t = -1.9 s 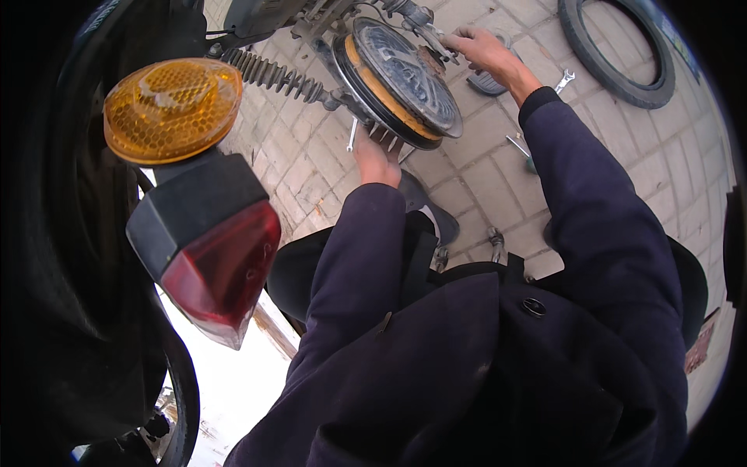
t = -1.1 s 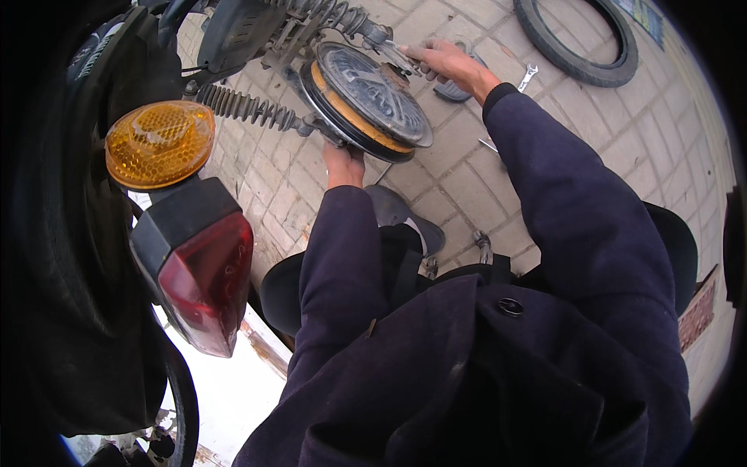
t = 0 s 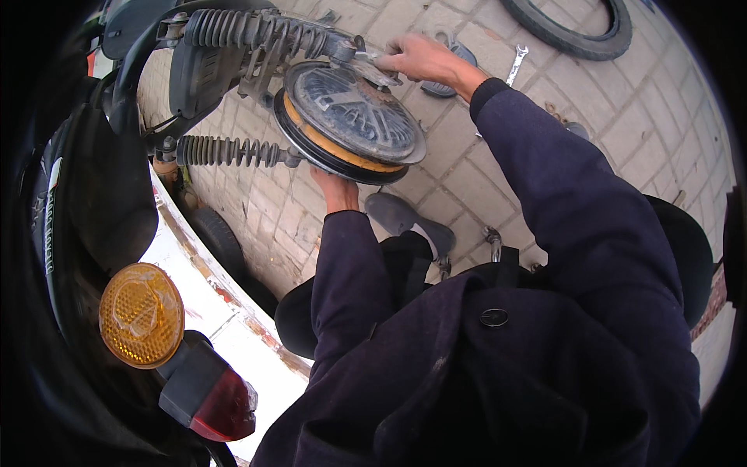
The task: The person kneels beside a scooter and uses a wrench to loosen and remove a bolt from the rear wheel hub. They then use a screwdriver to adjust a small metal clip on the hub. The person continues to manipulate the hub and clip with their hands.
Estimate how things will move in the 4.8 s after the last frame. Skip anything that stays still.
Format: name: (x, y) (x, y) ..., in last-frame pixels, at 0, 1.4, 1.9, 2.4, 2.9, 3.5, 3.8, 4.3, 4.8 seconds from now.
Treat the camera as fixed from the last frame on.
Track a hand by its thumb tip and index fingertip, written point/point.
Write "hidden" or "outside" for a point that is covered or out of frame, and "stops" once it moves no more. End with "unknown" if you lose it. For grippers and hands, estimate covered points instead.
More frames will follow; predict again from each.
left hand: (320, 142)/(322, 130) (332, 140)/(352, 119) (331, 148)/(354, 124) (332, 147)/(353, 125) (332, 145)/(353, 122) (328, 145)/(347, 125) (316, 148)/(328, 132) stops
right hand: (383, 63)/(395, 59) (374, 58)/(377, 62) (361, 58)/(362, 66) (369, 61)/(375, 60) (367, 61)/(380, 68) (380, 38)/(402, 53) (367, 55)/(393, 66) (372, 58)/(388, 70) (377, 70)/(384, 65)

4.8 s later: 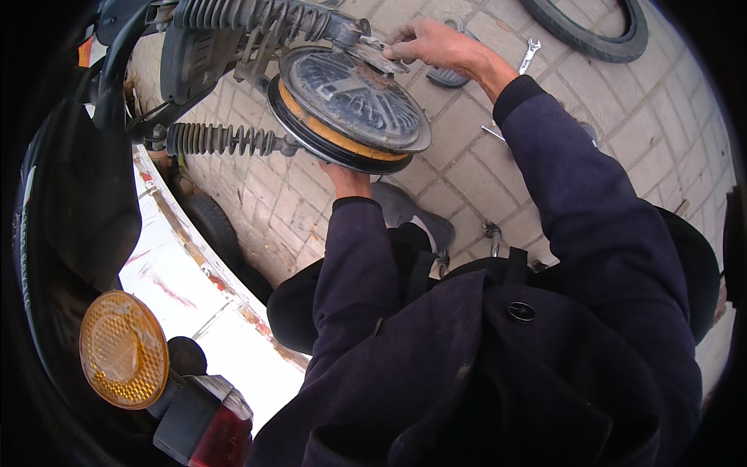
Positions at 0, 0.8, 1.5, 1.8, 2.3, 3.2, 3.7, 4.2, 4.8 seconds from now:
silver open-ended wrench: (528, 58) (528, 58) (528, 58) (528, 58) (520, 73) (432, 71) (415, 66) (426, 69) (421, 73)
left hand: (315, 134)/(327, 114) (317, 128)/(327, 108) (316, 132)/(327, 115) (318, 134)/(330, 119) (315, 140)/(330, 126) (325, 131)/(272, 138) (344, 115)/(289, 101) stops
right hand: (383, 55)/(390, 51) (384, 55)/(388, 53) (376, 53)/(388, 60) (447, 18)/(457, 23) (528, 66)/(524, 63) (419, 68)/(421, 74) (408, 77)/(428, 91) (409, 82)/(427, 92) (411, 88)/(420, 100)

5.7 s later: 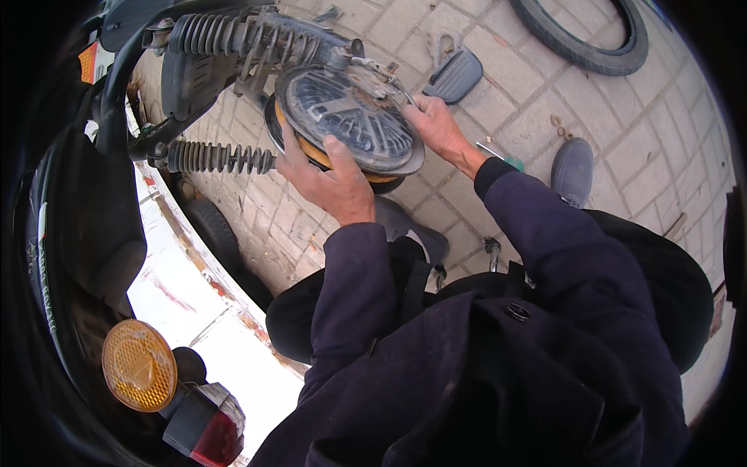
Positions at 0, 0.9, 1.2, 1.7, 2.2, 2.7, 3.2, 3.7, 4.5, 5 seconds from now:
silver open-ended wrench: (407, 97) (389, 91) (379, 89) (388, 85) (392, 86) (429, 91) (411, 95) (412, 87) (458, 138) (458, 138)
left hand: (333, 139)/(286, 122) (339, 131)/(290, 120) (340, 129)/(291, 120) (338, 131)/(289, 121) (338, 132)/(289, 121) (336, 132)/(288, 121) (336, 136)/(289, 123) (335, 138)/(290, 123) (298, 95)/(277, 81) (325, 70)/(309, 52)
right hand: (403, 111)/(408, 123) (405, 93)/(419, 94) (392, 94)/(405, 105) (404, 99)/(409, 114) (400, 98)/(401, 121) (441, 96)/(450, 109) (424, 106)/(431, 114) (426, 91)/(441, 114) (374, 65)/(382, 68) (370, 77)/(369, 61)

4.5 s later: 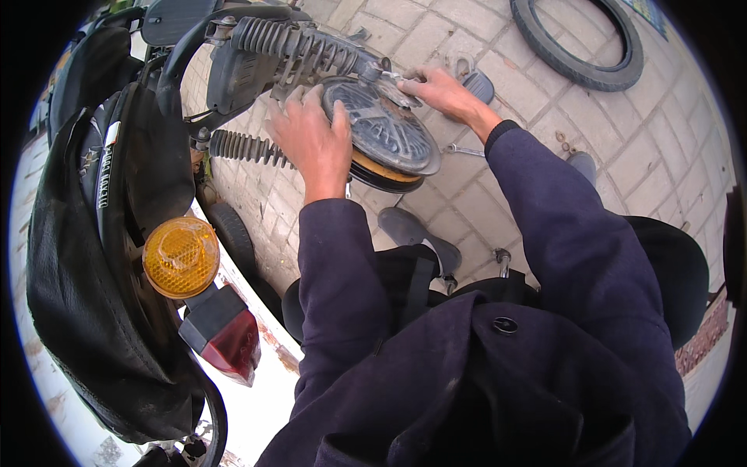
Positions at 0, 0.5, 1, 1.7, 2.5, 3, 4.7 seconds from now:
left hand: (335, 101)/(317, 88) (357, 83)/(343, 67) (358, 85)/(333, 66) (354, 77)/(338, 66) (348, 77)/(344, 64) (344, 87)/(340, 69) (337, 89)/(342, 73)
right hand: (400, 82)/(406, 86) (396, 92)/(395, 79) (411, 98)/(401, 75) (414, 100)/(401, 73) (409, 98)/(399, 76) (389, 81)/(394, 78) (414, 97)/(407, 80)

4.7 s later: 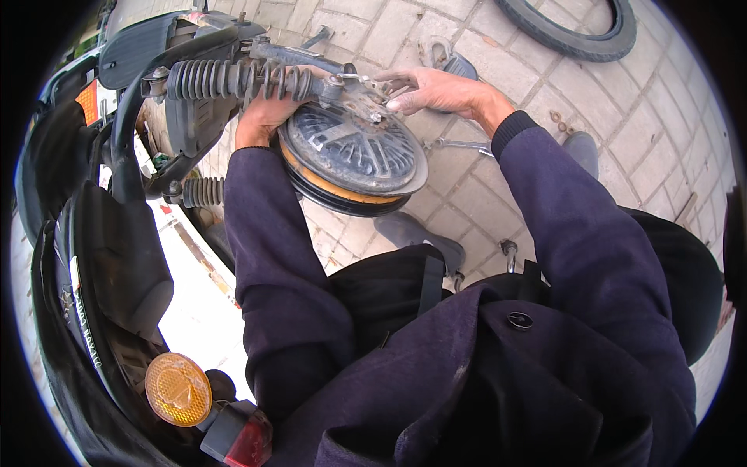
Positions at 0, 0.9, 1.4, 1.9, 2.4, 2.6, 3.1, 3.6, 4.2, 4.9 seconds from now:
left hand: (306, 101)/(308, 82) (306, 98)/(300, 79) (307, 101)/(304, 82) (274, 111)/(269, 102) (331, 179)/(296, 175) (334, 179)/(294, 177) (384, 172)/(340, 169) (380, 177)/(335, 170) (376, 183)/(330, 173) (374, 183)/(329, 174)
right hand: (386, 102)/(377, 80) (382, 105)/(381, 93) (381, 103)/(379, 95) (370, 92)/(387, 81) (378, 88)/(372, 76) (377, 90)/(366, 73) (377, 94)/(366, 73) (378, 100)/(366, 77) (396, 80)/(399, 65) (439, 109)/(445, 102)

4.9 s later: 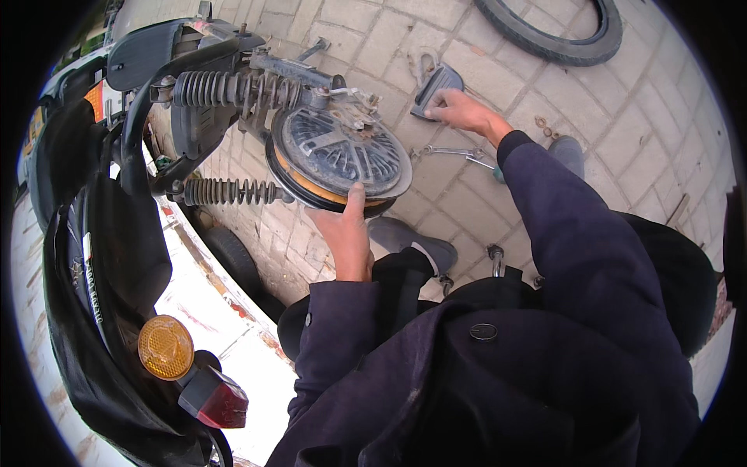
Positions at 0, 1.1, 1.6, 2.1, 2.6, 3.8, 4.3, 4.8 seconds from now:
screwdriver with round green handle: (490, 169) (432, 136) (395, 132) (412, 124) (405, 111) (396, 105) (394, 98) (395, 121)
right hand: (426, 118)/(433, 111) (434, 146)/(443, 148) (395, 132)/(406, 136) (410, 127)/(422, 130) (402, 119)/(413, 107) (400, 111)/(405, 103) (396, 104)/(400, 94) (392, 125)/(395, 117)

